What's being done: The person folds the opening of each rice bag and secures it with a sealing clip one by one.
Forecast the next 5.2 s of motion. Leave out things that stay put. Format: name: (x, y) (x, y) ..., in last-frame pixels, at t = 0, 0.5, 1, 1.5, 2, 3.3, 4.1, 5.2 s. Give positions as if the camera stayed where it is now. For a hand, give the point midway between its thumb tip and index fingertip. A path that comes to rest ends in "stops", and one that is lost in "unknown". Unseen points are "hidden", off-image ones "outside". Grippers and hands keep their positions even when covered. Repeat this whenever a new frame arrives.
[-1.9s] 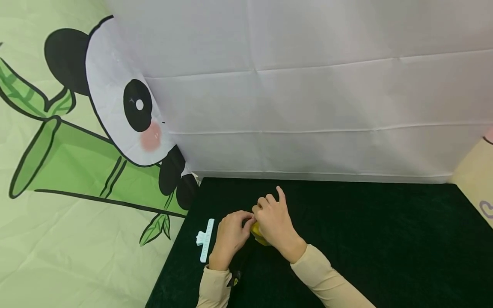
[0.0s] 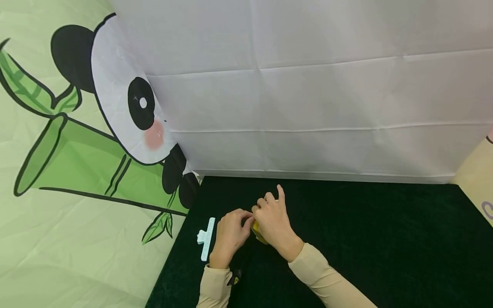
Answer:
yellow and white rice bag: (260, 233) (261, 229) (274, 221) (273, 222) (271, 221) (279, 216) (283, 212) (286, 217)
left hand: (246, 217) (248, 215) (245, 217) (244, 219) (245, 216) (258, 209) (260, 206) (263, 210)
right hand: (248, 213) (250, 213) (251, 218) (249, 218) (248, 217) (263, 201) (267, 198) (272, 202)

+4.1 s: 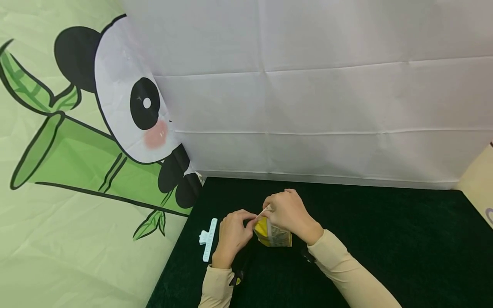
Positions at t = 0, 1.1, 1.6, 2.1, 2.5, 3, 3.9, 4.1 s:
yellow and white rice bag: (272, 228) (274, 234) (272, 236) (269, 240) (265, 242) (261, 242) (257, 241) (256, 241)
left hand: (250, 218) (252, 223) (251, 224) (248, 227) (245, 229) (241, 229) (239, 226) (238, 226)
right hand: (256, 212) (262, 216) (259, 220) (256, 224) (253, 226) (250, 223) (247, 219) (246, 220)

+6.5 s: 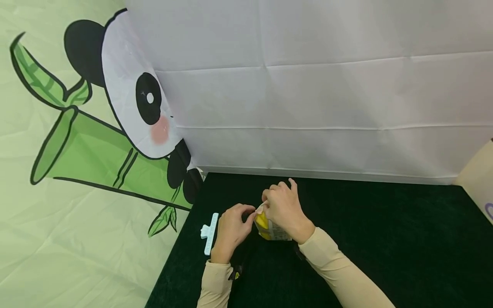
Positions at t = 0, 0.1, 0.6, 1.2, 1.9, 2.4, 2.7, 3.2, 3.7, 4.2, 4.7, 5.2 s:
left hand: (249, 211) (247, 211) (243, 211) (242, 211) (236, 211) (229, 215) (228, 216) (224, 218) (223, 218) (221, 222) (219, 225) (218, 227)

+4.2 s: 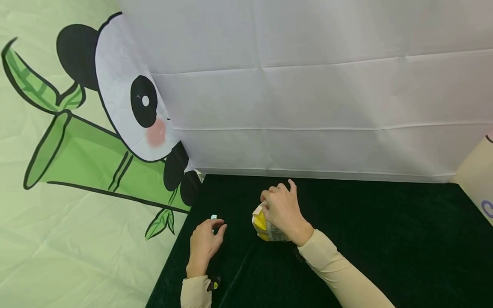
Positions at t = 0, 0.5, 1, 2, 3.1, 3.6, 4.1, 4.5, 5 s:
left hand: (218, 224) (216, 227) (215, 229) (211, 228) (202, 231) (199, 229) (204, 227) stops

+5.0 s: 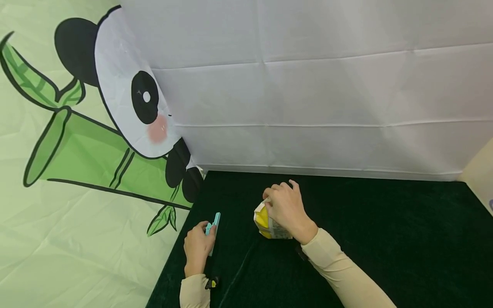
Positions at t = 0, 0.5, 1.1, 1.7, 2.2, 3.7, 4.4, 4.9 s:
yellow and white rice bag: (269, 222) (270, 221) (270, 221) (271, 220) (268, 222) (272, 220) (279, 216) (277, 216)
light blue sealing clip: (213, 229) (214, 227) (216, 225) (216, 225) (214, 225) (217, 221) (227, 216) (227, 214)
left hand: (205, 223) (207, 223) (208, 221) (208, 220) (206, 220) (208, 217) (215, 212) (215, 211)

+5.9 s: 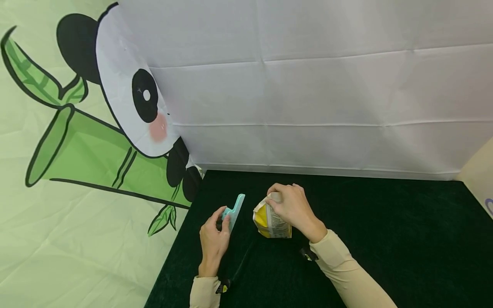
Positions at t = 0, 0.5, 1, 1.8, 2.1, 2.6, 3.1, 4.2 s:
yellow and white rice bag: (271, 218) (274, 214) stops
light blue sealing clip: (233, 213) (236, 210) (240, 207) (243, 204) (243, 204) (245, 204) (249, 207) (255, 206)
left hand: (221, 210) (224, 208) (227, 205) (230, 203) (229, 202) (232, 202) (234, 202) (240, 202)

